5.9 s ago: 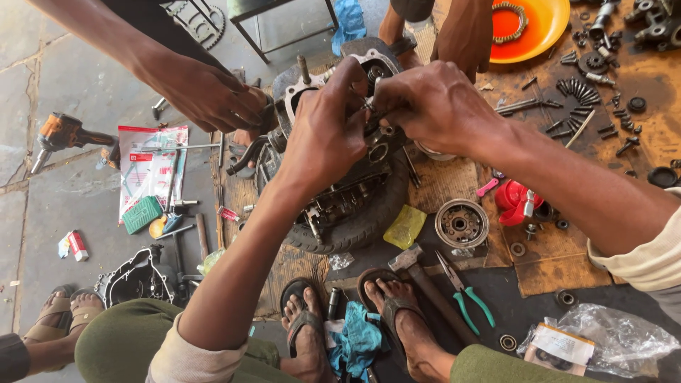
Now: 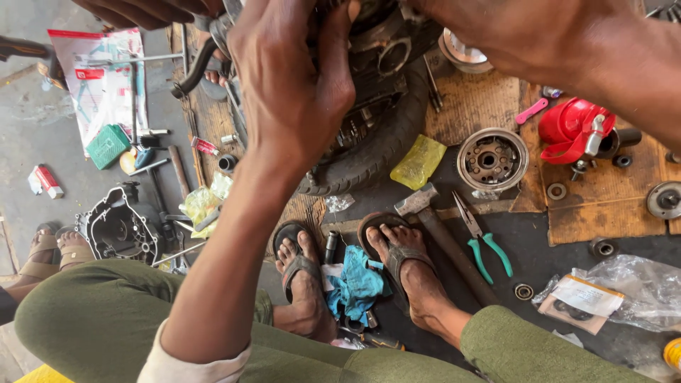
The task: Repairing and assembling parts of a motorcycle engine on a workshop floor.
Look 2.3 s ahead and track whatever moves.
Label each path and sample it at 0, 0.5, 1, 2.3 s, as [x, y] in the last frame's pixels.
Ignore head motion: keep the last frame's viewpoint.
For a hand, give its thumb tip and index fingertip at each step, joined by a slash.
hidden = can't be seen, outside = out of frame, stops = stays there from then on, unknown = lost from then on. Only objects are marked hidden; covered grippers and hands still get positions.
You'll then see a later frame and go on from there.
camshaft with sprocket: hidden [367, 4] [370, 0] outside
left hand: [341, 3]/outside [337, 19]/[333, 2] [336, 13]/outside [332, 22]/[327, 18]

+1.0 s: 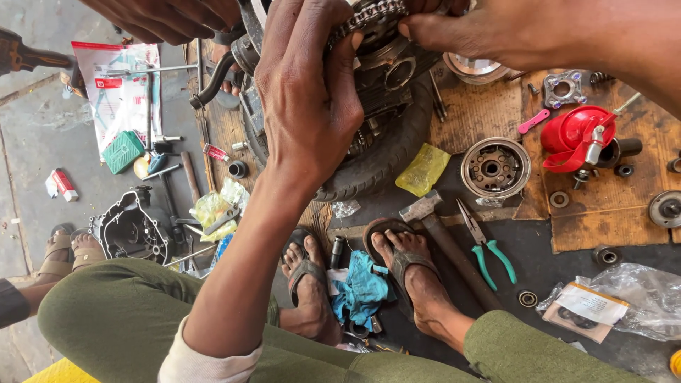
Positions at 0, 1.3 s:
camshaft with sprocket: [375, 27] [362, 18]
left hand: [344, 39]/[342, 21] [340, 46]/[336, 43]
right hand: [421, 43]/[425, 28] [391, 31]/[390, 9]

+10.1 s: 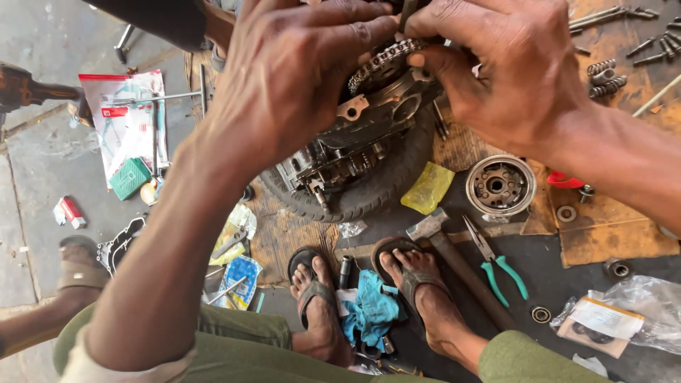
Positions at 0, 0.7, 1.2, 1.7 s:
left hand: [349, 56]/[394, 22] [361, 41]/[362, 39] unknown

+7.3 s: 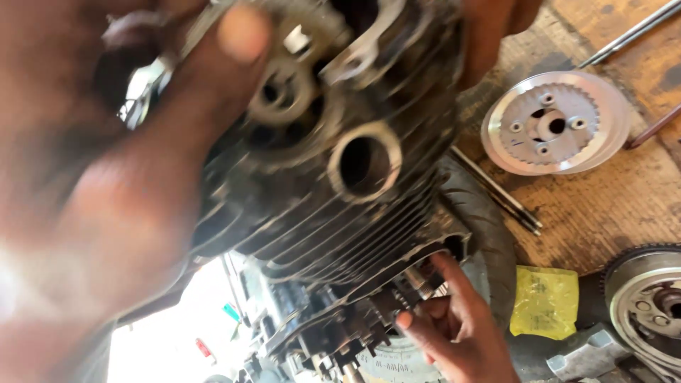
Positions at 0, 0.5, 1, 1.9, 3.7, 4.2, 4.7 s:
camshaft with sprocket: [282, 74] [280, 69] [276, 56] [261, 98] hidden hidden [304, 177]
metal timing chain: [402, 301] [396, 312] [356, 246] [245, 58] hidden hidden hidden
left hand: [111, 192]/[113, 185] [153, 80]/[157, 74] [235, 21]/[218, 11] [240, 80]/[207, 71] unknown
right hand: [404, 318]/[432, 258] [435, 321]/[461, 255] [604, 158]/[612, 134] [297, 70]/[289, 43] unknown

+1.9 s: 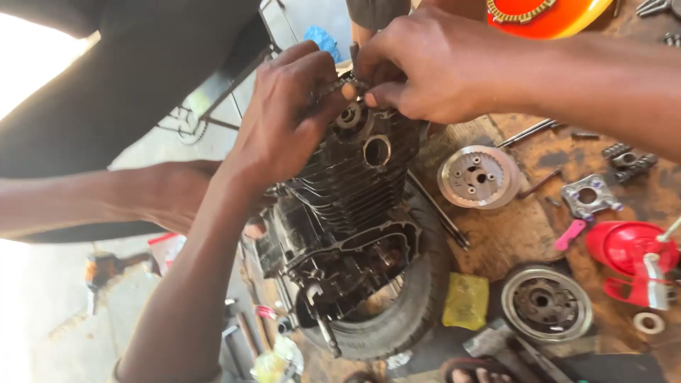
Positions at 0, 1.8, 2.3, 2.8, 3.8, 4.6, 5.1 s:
hammer with wooden handle: [509, 357] [509, 357] [509, 357] [509, 357] [542, 355] [628, 178] [517, 212]
camshaft with sprocket: [349, 109] hidden hidden [390, 151] [350, 139] [347, 245] [339, 239]
metal timing chain: [349, 83] hidden hidden hidden [367, 156] [368, 274] [364, 272]

